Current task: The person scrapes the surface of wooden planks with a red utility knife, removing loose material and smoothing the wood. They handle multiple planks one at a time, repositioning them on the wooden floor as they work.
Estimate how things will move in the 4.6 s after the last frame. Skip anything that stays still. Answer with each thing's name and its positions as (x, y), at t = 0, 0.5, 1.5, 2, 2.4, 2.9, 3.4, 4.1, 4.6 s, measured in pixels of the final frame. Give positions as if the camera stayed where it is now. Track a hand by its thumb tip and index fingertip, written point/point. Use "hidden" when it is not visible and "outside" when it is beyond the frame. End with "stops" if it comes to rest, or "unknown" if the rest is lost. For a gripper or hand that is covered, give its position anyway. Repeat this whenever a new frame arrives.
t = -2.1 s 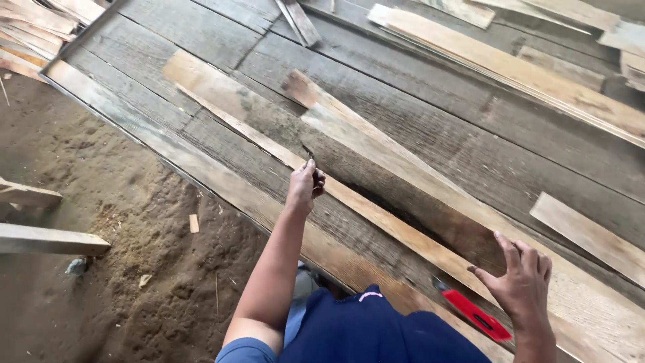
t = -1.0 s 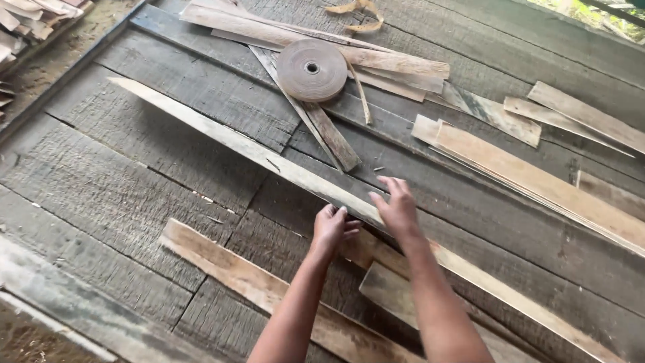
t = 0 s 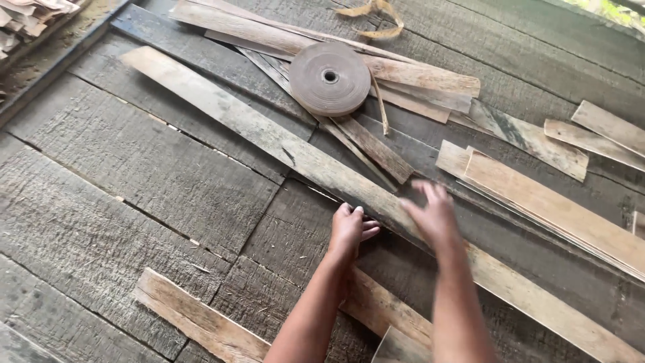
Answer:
long veneer strip with grey and rust stains: (363, 194) (364, 191) (342, 161) (340, 162) (336, 158) (321, 145) (330, 144) (343, 147) (346, 147)
left hand: (361, 207)/(362, 206) (353, 199)/(355, 201) (342, 179)/(322, 164) (335, 179)/(323, 163) (336, 179)/(318, 160) (340, 172)/(314, 154) (339, 170)/(311, 151) (334, 170)/(308, 152) (359, 186)/(353, 167)
right hand: (402, 206)/(416, 186) (424, 250)/(437, 221) (401, 214)/(413, 189) (413, 221)/(425, 198) (406, 216)/(419, 193) (387, 199)/(404, 184) (409, 211)/(431, 195) (514, 257)/(531, 254) (574, 275)/(599, 283)

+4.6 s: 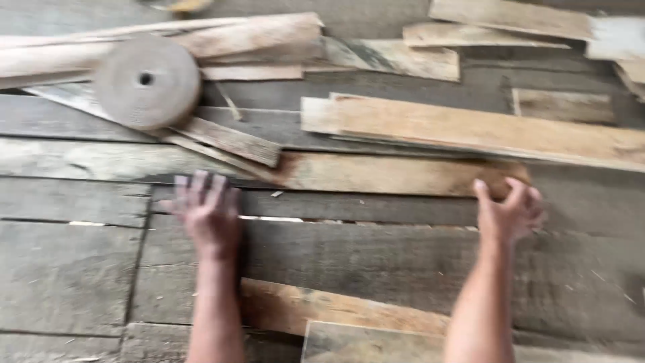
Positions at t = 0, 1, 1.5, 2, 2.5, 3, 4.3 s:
long veneer strip with grey and rust stains: (176, 163) (200, 164) (393, 204) stops
long tan veneer strip with a crack: (403, 348) (403, 348) (403, 348) (403, 348) outside outside outside
left hand: (236, 188)/(218, 171) (247, 190)/(212, 173) (293, 335)/(286, 312) outside outside outside outside
right hand: (480, 182)/(506, 179) (387, 194)/(410, 172) (413, 311)/(416, 293) outside/(496, 334) outside outside outside

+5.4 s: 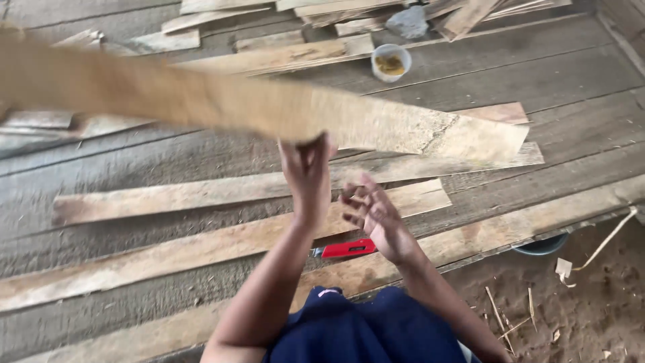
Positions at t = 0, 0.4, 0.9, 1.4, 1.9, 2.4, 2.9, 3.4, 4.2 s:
long tan veneer strip with a crack: (302, 111) (330, 170) (381, 146) (351, 132) (392, 116) (401, 95) (415, 69) (427, 60) (441, 68)
plastic cup of yellow putty: (390, 63) (390, 63) (390, 63) (392, 60) (375, 100) stops
left hand: (326, 140)/(299, 127) (353, 183)/(344, 180) (322, 155)/(323, 167) (341, 126)/(349, 130) (371, 104)/(382, 108) (354, 93)/(362, 94) (307, 82)/(310, 87) (302, 84)/(300, 93) (299, 90)/(291, 98)
right hand: (373, 207)/(359, 180) (416, 166)/(422, 170) (465, 129)/(484, 130) (391, 89)/(393, 75) (422, 108)/(420, 116) (434, 77)/(432, 81) (433, 70)/(451, 72) (424, 63)/(442, 64) (423, 71)/(436, 65)

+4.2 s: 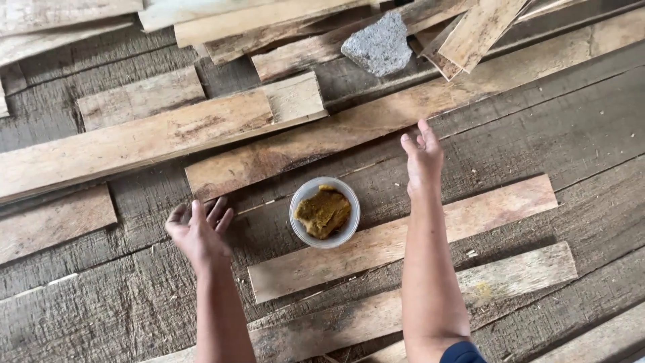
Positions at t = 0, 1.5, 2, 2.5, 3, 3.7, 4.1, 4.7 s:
long tan veneer strip with a crack: (428, 101) (431, 90) (417, 86) stops
short veneer strip with a reddish end: (403, 239) (403, 239) (403, 239) (403, 239) (403, 239) (403, 239) (420, 254) outside
red utility knife: outside outside outside outside outside outside outside (434, 330)
long veneer strip with a yellow spot: (307, 334) (307, 334) (307, 334) (307, 334) (307, 334) (307, 334) outside outside
left hand: (194, 201)/(187, 205) (219, 190)/(208, 179) (216, 222)/(203, 207) outside outside (281, 309)/(252, 277) (271, 309)/(267, 291) outside
right hand: (401, 138)/(420, 123) (390, 128)/(413, 112) (405, 179)/(415, 164) outside outside outside outside (401, 317)/(403, 315)

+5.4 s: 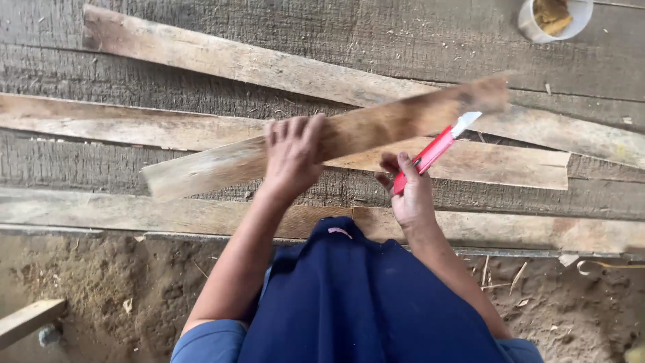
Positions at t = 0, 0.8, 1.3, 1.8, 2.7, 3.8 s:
short veneer strip with a reddish end: (333, 136) (290, 59) outside outside outside outside
red utility knife: (433, 151) (442, 112) (468, 22) (478, 3) outside outside
left hand: (315, 164)/(323, 115) (296, 85)/(297, 29) (305, 20)/outside (304, 16)/outside outside outside
right hand: (399, 152)/(402, 162) (410, 116)/(421, 117) (449, 22)/(455, 24) (458, 6)/(470, 2) outside outside

